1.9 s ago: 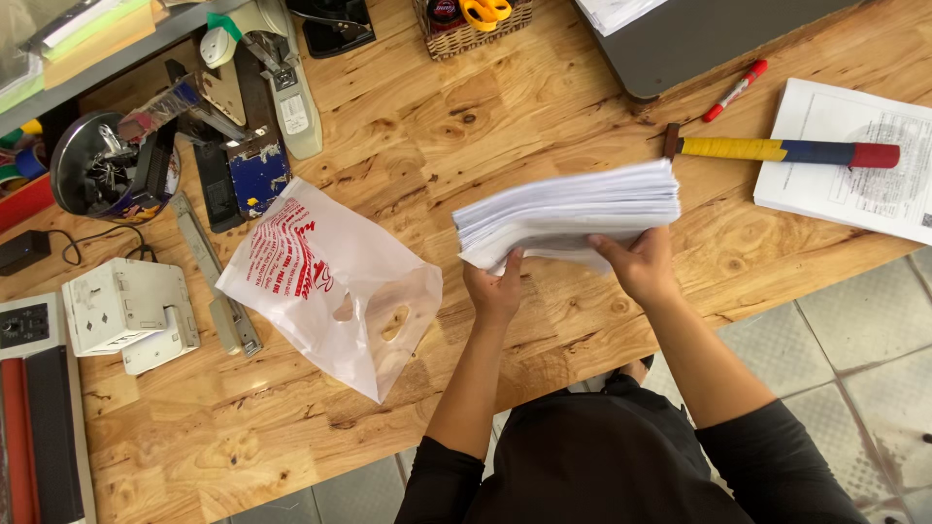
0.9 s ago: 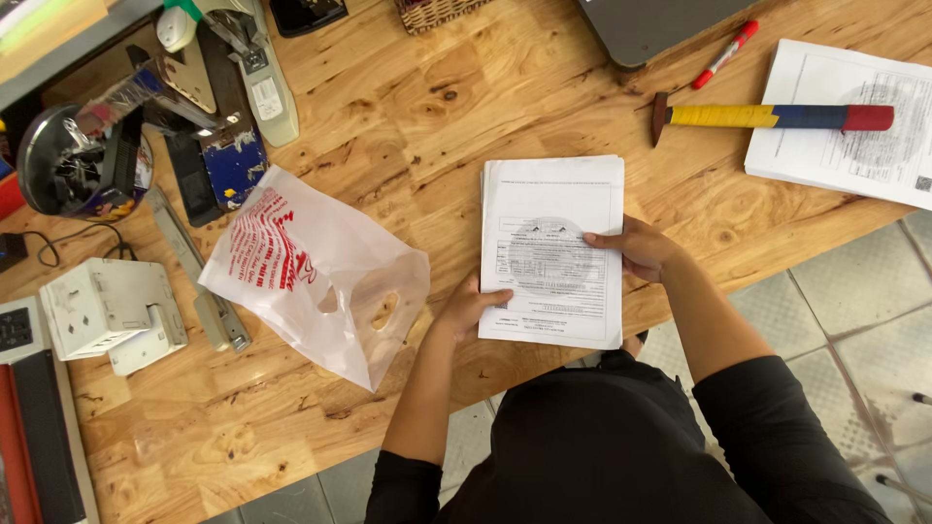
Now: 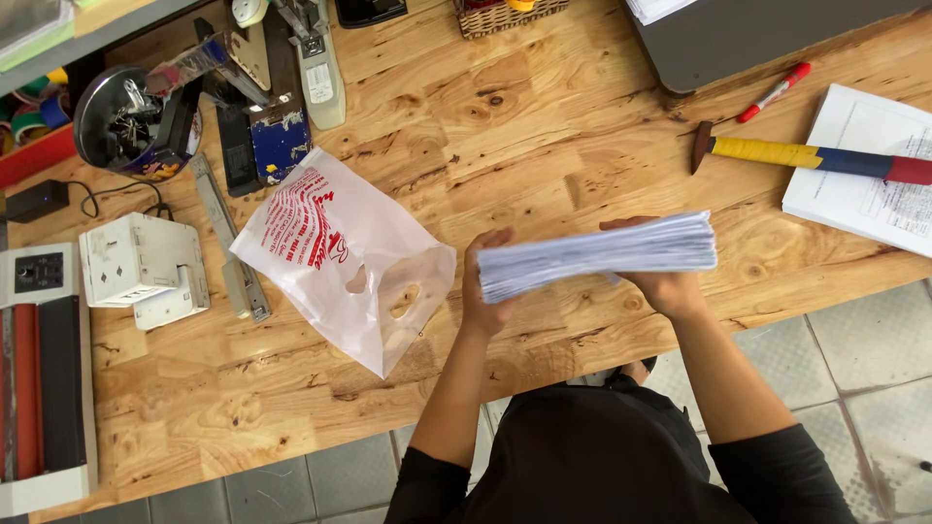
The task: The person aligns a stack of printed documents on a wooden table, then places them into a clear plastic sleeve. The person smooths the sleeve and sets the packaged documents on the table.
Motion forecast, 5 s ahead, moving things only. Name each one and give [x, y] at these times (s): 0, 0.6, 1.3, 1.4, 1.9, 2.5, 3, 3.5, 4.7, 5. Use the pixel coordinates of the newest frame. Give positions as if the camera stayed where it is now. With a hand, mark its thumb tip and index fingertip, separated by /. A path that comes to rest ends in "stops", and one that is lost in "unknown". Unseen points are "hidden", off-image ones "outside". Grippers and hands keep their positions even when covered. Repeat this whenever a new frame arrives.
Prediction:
thick stack of printed documents: [597, 258] [578, 205] [548, 206] [545, 212] [545, 222] [532, 229] [559, 216] [555, 222] [544, 220] [546, 219]
left hand: [530, 283]/[498, 244] [549, 272]/[490, 226] [586, 291]/[490, 247] [580, 293]/[487, 247] [579, 281]/[487, 250] [574, 279]/[484, 248] [585, 282]/[488, 247] [581, 282]/[484, 252] [585, 279]/[480, 249] [588, 274]/[480, 252]
right hand: [611, 266]/[617, 234] [597, 230]/[612, 213] [524, 320]/[576, 256] [527, 327]/[580, 255] [523, 259]/[513, 118] [504, 271]/[488, 147] [538, 156]/[549, 113] [657, 144]/[633, 196] [591, 323]/[587, 265] [557, 319]/[586, 251]

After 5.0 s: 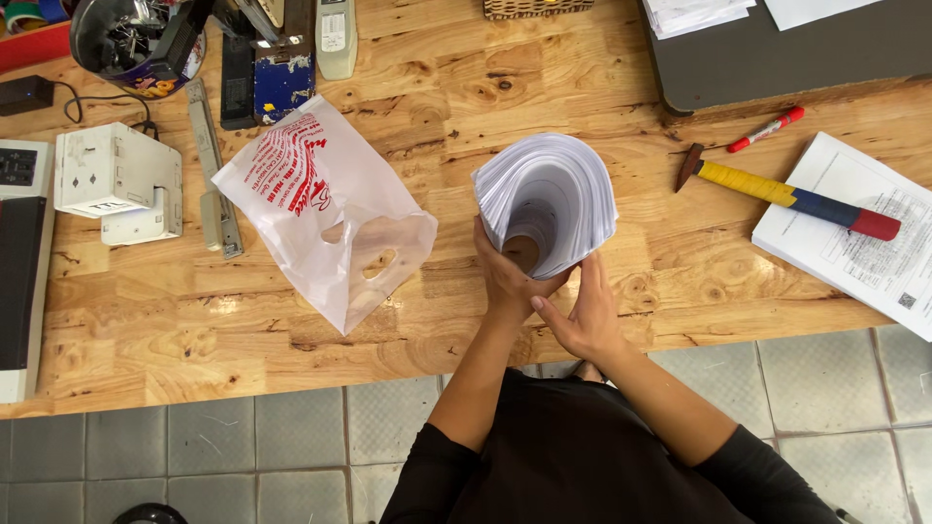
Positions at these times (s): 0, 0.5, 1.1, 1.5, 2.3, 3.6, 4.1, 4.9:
thick stack of printed documents: [546, 199] [553, 210] [548, 201] [558, 203] [552, 224] [576, 261] [577, 246] [590, 247]
left hand: [575, 263]/[475, 219] [506, 233]/[480, 198] [517, 225]/[506, 196] [519, 233]/[505, 207] [528, 248]/[517, 218] [516, 251]/[518, 226] [512, 266]/[500, 206] [519, 267]/[508, 233]
right hand: [538, 299]/[578, 238] [591, 234]/[604, 217] [577, 234]/[590, 219] [584, 242]/[596, 221] [541, 254]/[543, 130] [663, 299]/[671, 282] [640, 287]/[677, 254] [643, 288]/[663, 267]

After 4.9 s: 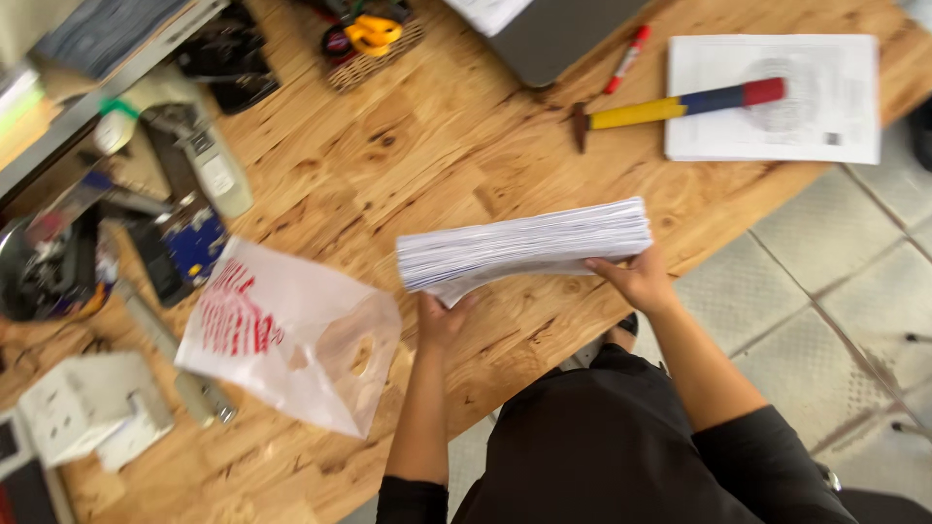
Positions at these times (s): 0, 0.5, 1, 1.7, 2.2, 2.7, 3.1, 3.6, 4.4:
thick stack of printed documents: [524, 249] [530, 246] [529, 253] [552, 246] [545, 246] [530, 251] stops
left hand: [475, 297]/[450, 270] [454, 300]/[440, 276] [434, 300]/[432, 287] [441, 296]/[438, 275] [435, 292]/[434, 274] [431, 311]/[414, 279] [422, 295]/[418, 279] [422, 298]/[418, 286] [427, 302]/[420, 290]
right hand: [588, 264]/[595, 236] [590, 262]/[595, 237] [593, 263]/[597, 239] [607, 263]/[607, 242] [615, 267]/[619, 233] [612, 268]/[615, 233] [609, 268]/[610, 232] stops

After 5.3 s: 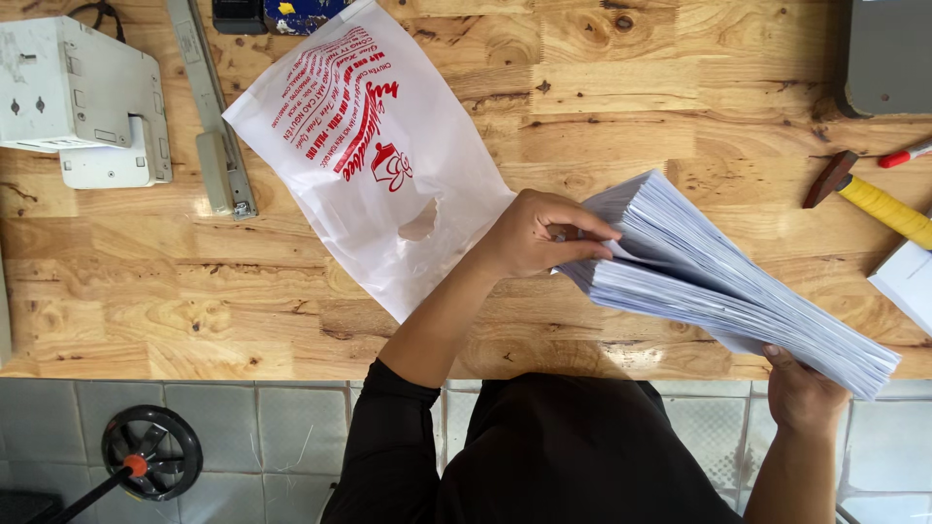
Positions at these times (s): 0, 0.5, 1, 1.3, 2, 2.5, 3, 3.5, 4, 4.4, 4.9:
thick stack of printed documents: [722, 284] [727, 281] [724, 282] [723, 283] [687, 277] [705, 275] [707, 278] [685, 261] [699, 259] [695, 259] [691, 259]
left hand: [602, 255]/[613, 236] [599, 240]/[615, 225] [588, 229]/[615, 217] [577, 241]/[599, 220] [613, 194]/[634, 178] [838, 370]/[884, 366] [624, 279]/[629, 157] [593, 254]/[591, 204] [614, 253]/[613, 220] [612, 251]/[608, 223] [609, 251]/[605, 224]
right hand: [770, 347]/[795, 321] [765, 346]/[790, 325] [761, 342]/[784, 321] [759, 340]/[783, 322] [754, 333]/[776, 314] [745, 326]/[778, 302] [744, 327]/[773, 304] [742, 314]/[759, 301] [739, 317]/[776, 296] [743, 314]/[773, 296] [734, 311]/[757, 297]

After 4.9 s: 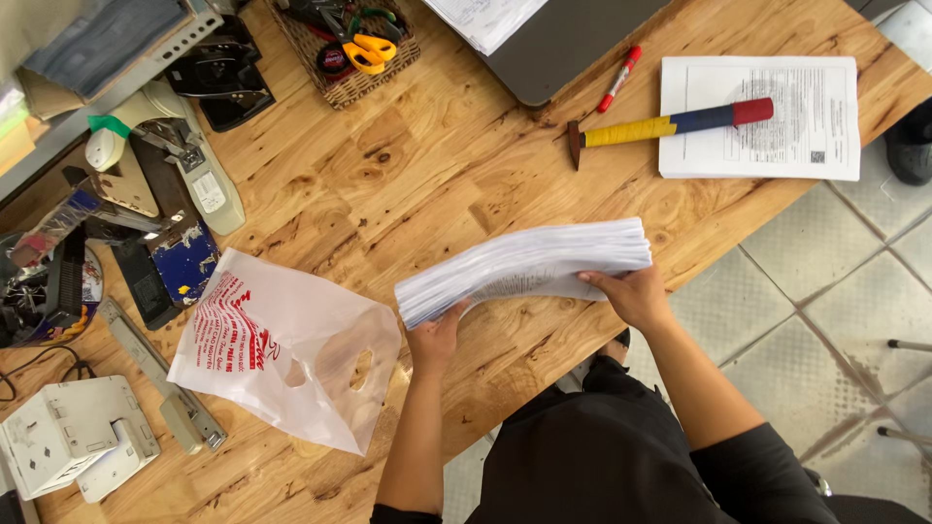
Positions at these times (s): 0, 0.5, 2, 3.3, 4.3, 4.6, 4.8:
thick stack of printed documents: [523, 265] [533, 272] [535, 282] [552, 281] [540, 264] [528, 289] [529, 287]
left hand: [464, 300]/[451, 284] [457, 311]/[450, 293] [475, 320]/[453, 289] [478, 323]/[435, 288] [457, 292]/[435, 264] [471, 288]/[460, 271] [471, 288]/[463, 276]
right hand: [583, 275]/[592, 255] [588, 278]/[592, 259] [587, 295]/[588, 276] [598, 294]/[619, 235] [600, 264]/[602, 242] [580, 272]/[582, 264] [580, 269]/[582, 262]

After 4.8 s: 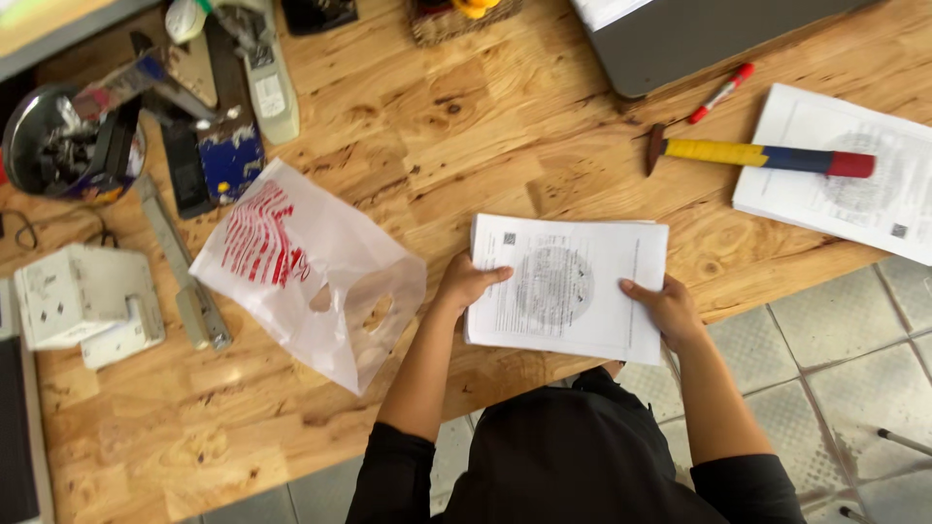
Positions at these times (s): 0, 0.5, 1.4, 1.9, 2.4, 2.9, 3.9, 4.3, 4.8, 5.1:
thick stack of printed documents: [566, 288] [560, 282] [574, 277] [581, 278] [588, 279] [584, 279] [526, 267] [526, 272] [535, 284] [549, 285]
left hand: [510, 274]/[502, 260] [505, 271]/[497, 262] [520, 273]/[505, 258] [524, 268]/[507, 254] [529, 269]/[510, 257] [528, 271]/[509, 255] [486, 308]/[448, 306] [486, 314]/[460, 325] [501, 321]/[485, 316] [523, 328]/[510, 327]
right hand: [624, 284]/[626, 278] [619, 279]/[621, 277] [636, 262]/[632, 258] [642, 258]/[637, 252] [650, 257]/[642, 250] [648, 259]/[641, 251] [547, 221]/[535, 210] [549, 217]/[541, 210] [613, 387]/[587, 395] [575, 409]/[547, 392]

